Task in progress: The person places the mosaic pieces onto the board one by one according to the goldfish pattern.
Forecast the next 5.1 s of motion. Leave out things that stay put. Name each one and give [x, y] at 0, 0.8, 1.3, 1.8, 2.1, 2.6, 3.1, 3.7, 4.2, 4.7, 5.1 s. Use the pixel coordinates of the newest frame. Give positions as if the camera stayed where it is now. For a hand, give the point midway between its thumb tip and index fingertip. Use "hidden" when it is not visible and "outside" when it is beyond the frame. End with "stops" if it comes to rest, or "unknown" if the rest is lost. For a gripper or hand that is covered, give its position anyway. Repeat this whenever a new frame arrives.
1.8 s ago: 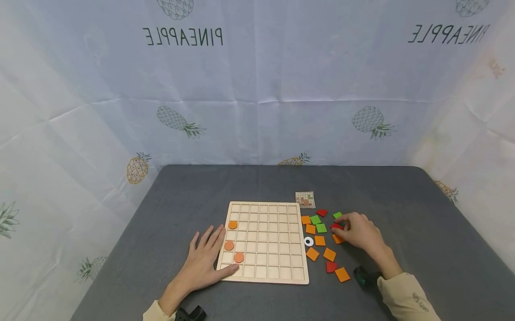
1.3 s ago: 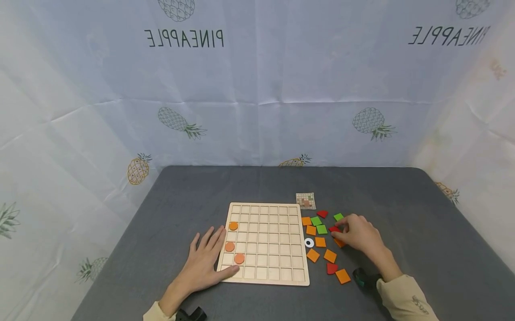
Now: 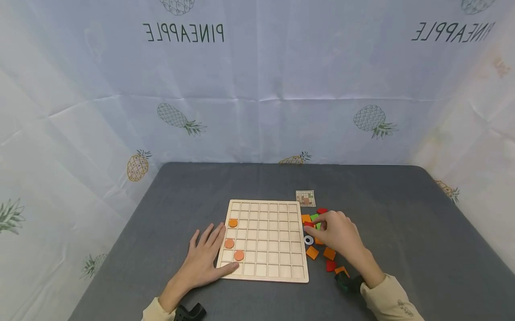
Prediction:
red quarter-circle tile: [309, 225] [266, 240] [256, 246] [252, 253] stops
right hand: [308, 231] [265, 248] [255, 255] [250, 263] [248, 263] [249, 262] [250, 261] [261, 250] [290, 237] [306, 239] [309, 245]

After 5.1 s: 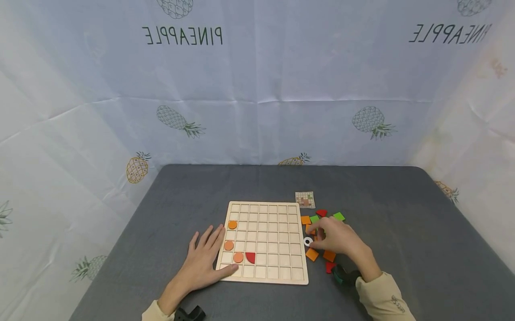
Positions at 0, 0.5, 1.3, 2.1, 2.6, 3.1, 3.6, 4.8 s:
white round eye tile: [308, 242] [308, 239] [308, 238] [300, 232] [290, 230] [271, 231] [257, 237] [250, 244]
right hand: [308, 246] [309, 246] [306, 245] [299, 238] [290, 235] [270, 236] [256, 242] [248, 251]

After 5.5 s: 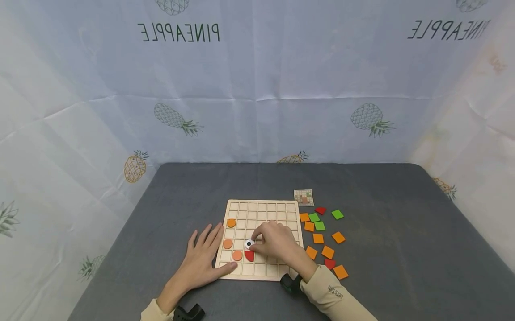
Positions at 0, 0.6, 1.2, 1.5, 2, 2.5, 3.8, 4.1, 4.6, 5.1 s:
orange square tile: [309, 226] [309, 226] [309, 226] [309, 226] [309, 226] [309, 226] [306, 224] [301, 221] [280, 219] [258, 226]
right hand: [250, 249] [251, 248] [272, 236] [287, 232] [308, 234] [308, 233] [306, 228] [298, 225] [277, 224] [254, 230]

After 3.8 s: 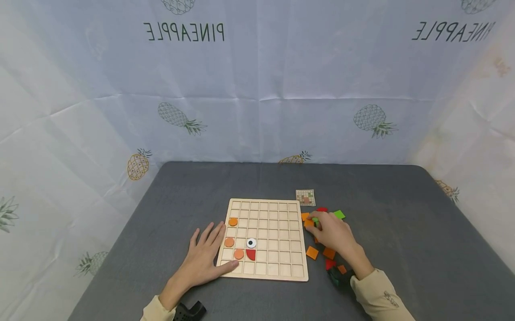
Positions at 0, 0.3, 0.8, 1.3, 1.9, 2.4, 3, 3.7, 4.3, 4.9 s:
orange square tile: [308, 224] [303, 220] [282, 219] [260, 225] [252, 232] stops
right hand: [308, 228] [300, 225] [279, 224] [256, 230] [248, 236] [248, 238] [249, 236] [253, 237] [264, 236] [302, 246]

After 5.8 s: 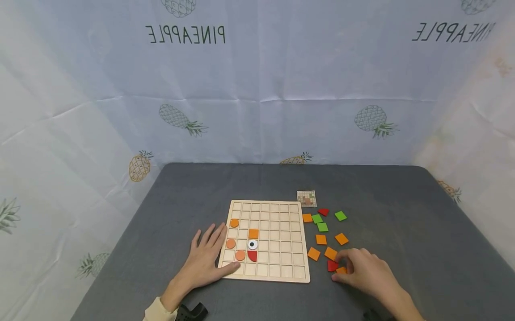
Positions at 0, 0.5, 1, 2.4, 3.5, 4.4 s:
red quarter-circle tile: [332, 266] [330, 265] [327, 262] [326, 265] [324, 261] [295, 235]
right hand: [334, 276] [335, 274] [328, 270] [325, 276] [323, 271] [296, 242]

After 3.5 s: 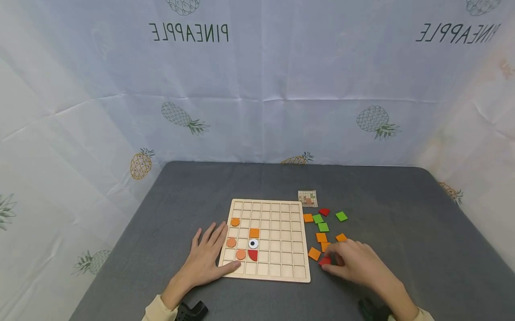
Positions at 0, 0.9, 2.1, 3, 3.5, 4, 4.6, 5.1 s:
red quarter-circle tile: [325, 261] [296, 235] [255, 222] stops
right hand: [324, 271] [296, 242] [252, 227] [254, 227] [257, 225] [281, 215] [305, 215] [307, 222]

